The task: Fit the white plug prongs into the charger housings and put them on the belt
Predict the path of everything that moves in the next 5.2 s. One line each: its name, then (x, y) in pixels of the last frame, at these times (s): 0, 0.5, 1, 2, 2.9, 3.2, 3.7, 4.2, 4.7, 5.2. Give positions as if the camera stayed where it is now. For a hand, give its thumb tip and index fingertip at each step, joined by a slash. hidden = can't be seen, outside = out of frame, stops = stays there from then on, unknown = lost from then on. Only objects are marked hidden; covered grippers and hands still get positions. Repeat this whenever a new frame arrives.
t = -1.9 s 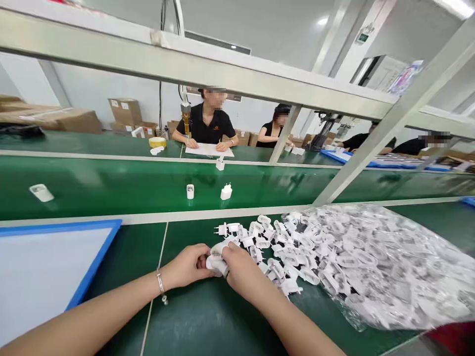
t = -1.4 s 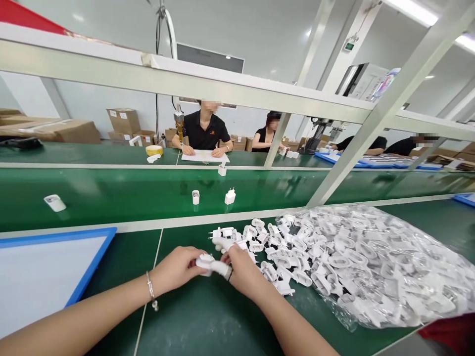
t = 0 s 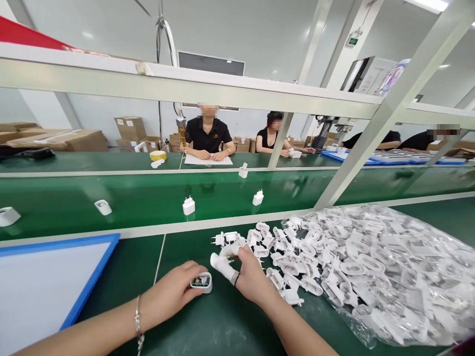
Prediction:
white charger housing: (201, 283) (183, 287) (187, 282) (294, 203) stops
white charger housing: (103, 207) (103, 207) (103, 207) hidden (195, 282) (194, 279) (197, 283) (201, 282) (175, 213) (195, 210)
white charger housing: (7, 216) (7, 216) (7, 216) (7, 216) (7, 216) (7, 216) (7, 216) (7, 216) (7, 216) (155, 211)
white plug prong cap: (226, 253) (206, 275) (205, 275) hidden hidden hidden hidden hidden hidden hidden
white plug prong cap: hidden hidden hidden (223, 266) (210, 268) (207, 270) (209, 269) (208, 270) (180, 207) hidden
white plug prong cap: hidden hidden hidden hidden hidden hidden hidden hidden (221, 269) (222, 255)
left hand: (202, 290)/(208, 284) (207, 297)/(204, 287) (208, 293)/(205, 285) (166, 203)/(168, 198) (201, 288)/(208, 279) (203, 290)/(204, 284) (208, 285)/(207, 285) (205, 287)/(211, 279) (182, 209)/(180, 209) (160, 217)/(158, 214)
right hand: (216, 266)/(220, 262) (208, 283)/(208, 275) (223, 292)/(213, 287) (221, 280)/(223, 278) (209, 273)/(209, 268) (208, 277)/(206, 270) (219, 281)/(216, 279) (228, 265)/(220, 264) (218, 276)/(214, 262) (223, 255)/(221, 249)

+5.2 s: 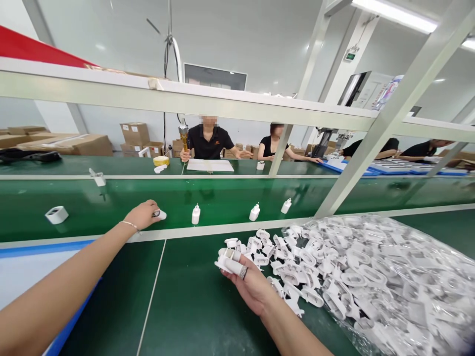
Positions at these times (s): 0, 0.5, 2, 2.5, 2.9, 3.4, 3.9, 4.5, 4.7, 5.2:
white charger housing: (160, 215) (202, 281) (207, 283) (179, 216) (240, 212) stops
white charger housing: (56, 215) (56, 215) (56, 215) (56, 215) (119, 227) (180, 239) (203, 286) (201, 284) (202, 286) (207, 288)
white plug prong cap: (223, 260) (210, 269) (209, 273) (184, 211) hidden hidden hidden hidden hidden hidden
white plug prong cap: hidden hidden hidden (238, 265) (241, 250) (230, 249) (212, 273) (210, 275) stops
left hand: (162, 221)/(161, 218) (210, 291)/(205, 286) (209, 287)/(205, 283) (186, 221)/(183, 219) (153, 210)/(153, 206) (178, 248)/(179, 238) (210, 293)/(204, 290) (211, 294)/(202, 292) (211, 292)/(207, 292) (210, 290)/(213, 281)
right hand: (224, 261)/(222, 255) (212, 275)/(210, 265) (234, 271)/(231, 267) (251, 275)/(243, 269) (245, 265)/(239, 257) (225, 259)/(226, 249) (211, 276)/(212, 271) (224, 288)/(217, 285) (220, 288)/(215, 285) (226, 267)/(224, 266)

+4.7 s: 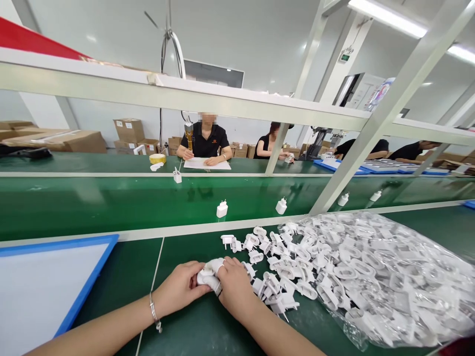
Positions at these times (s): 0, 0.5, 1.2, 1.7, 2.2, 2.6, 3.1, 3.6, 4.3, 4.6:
white charger housing: (205, 279) (209, 279) (170, 210) (273, 204) stops
white plug prong cap: (207, 272) (208, 272) (170, 205) hidden hidden hidden hidden hidden hidden hidden
left hand: (209, 287)/(206, 287) (209, 284)/(212, 276) (165, 217)/(165, 207) (169, 236)/(171, 243) (171, 240)/(174, 245) (172, 240)/(173, 246) (171, 241)/(173, 247) stops
right hand: (219, 283)/(214, 280) (224, 262)/(222, 262) (227, 285)/(215, 276) (235, 287)/(219, 280) (233, 287)/(219, 283) (233, 288)/(222, 287) (231, 289)/(221, 288) (231, 286)/(216, 275) (220, 273)/(217, 265) (222, 279)/(217, 275)

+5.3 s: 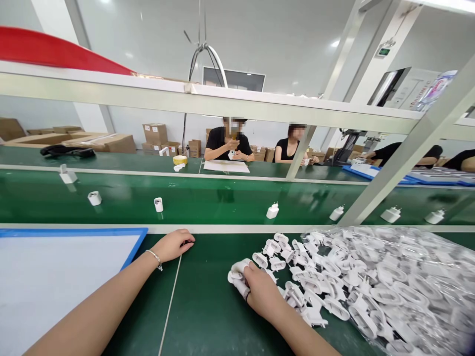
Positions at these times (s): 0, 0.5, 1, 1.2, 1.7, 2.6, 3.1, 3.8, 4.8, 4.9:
white charger housing: (159, 204) (159, 204) (159, 204) (159, 204) (200, 214) (226, 274) (223, 278) (216, 250) (195, 204) (195, 204)
white charger housing: (94, 198) (94, 198) (94, 198) (94, 198) (94, 198) (94, 198) (94, 198) (94, 198) (209, 203) (222, 213)
white plug prong cap: (237, 276) (236, 276) (236, 276) (235, 275) (233, 276) (238, 263) (227, 271) (212, 245) hidden hidden
left hand: (192, 243)/(193, 247) (192, 243)/(193, 247) (190, 244)/(192, 243) (195, 232)/(193, 234) (199, 215)/(198, 212) (221, 288)/(222, 274) (229, 293)/(220, 279) (211, 254)/(211, 251) (204, 208)/(203, 206) (210, 219)/(210, 219)
right hand: (240, 284)/(238, 282) (239, 284)/(236, 280) (239, 283)/(234, 278) (238, 282)/(234, 276) (239, 288)/(234, 280) (237, 261)/(235, 257) (233, 280)/(228, 274) (245, 271)/(241, 260) (244, 261)/(255, 270) (245, 258)/(256, 268)

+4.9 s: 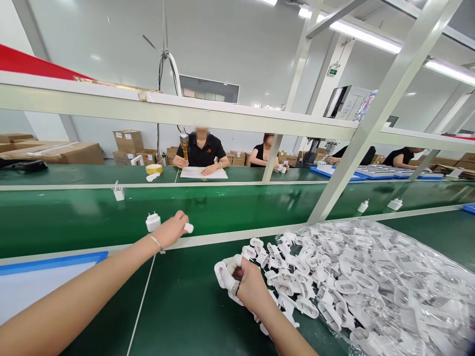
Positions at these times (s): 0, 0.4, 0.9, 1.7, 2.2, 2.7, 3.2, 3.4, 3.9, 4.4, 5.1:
white charger housing: (188, 227) (176, 316) (169, 310) (188, 307) (187, 305) (169, 239) (160, 228) (217, 228) stops
white plug prong cap: (222, 274) (203, 281) (208, 280) (207, 288) (207, 288) (179, 229) (165, 219) hidden hidden hidden hidden
left hand: (184, 232)/(184, 232) (201, 305)/(207, 281) (186, 314)/(189, 289) (201, 309)/(200, 298) (203, 309)/(200, 300) (175, 242)/(178, 238) (165, 235)/(165, 219) (170, 255)/(176, 246) (170, 257)/(173, 254) (169, 256)/(171, 257) (168, 257)/(172, 259)
right hand: (217, 272)/(230, 280) (208, 288)/(209, 285) (197, 300)/(203, 285) (213, 295)/(208, 291) (224, 309)/(216, 303) (214, 292)/(209, 280) (210, 304)/(205, 297) (230, 278)/(227, 267) (267, 265)/(263, 257) unknown

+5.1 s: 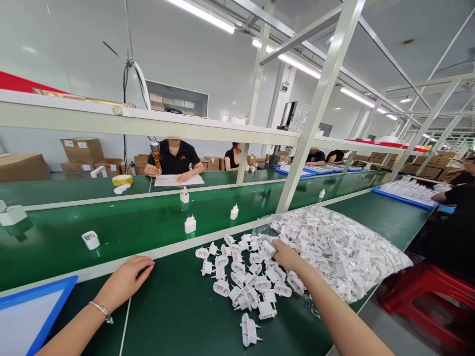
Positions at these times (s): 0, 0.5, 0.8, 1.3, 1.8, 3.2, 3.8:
white charger housing: (91, 239) (91, 239) (91, 239) (91, 239) (158, 229) (178, 306) (159, 232)
white plug prong cap: hidden hidden hidden (199, 325) (203, 287) (194, 301) (158, 228)
left hand: (152, 267)/(155, 270) (155, 268)/(156, 272) (153, 267)/(156, 272) (147, 250)/(155, 247) (151, 239)/(155, 235) (191, 326)/(187, 318) (162, 235)/(159, 233)
right hand: (272, 258)/(268, 254) (240, 326)/(232, 292) (243, 342)/(236, 337) (203, 327)/(188, 319) (202, 296)/(201, 286) (207, 323)/(200, 316) (219, 292)/(215, 291)

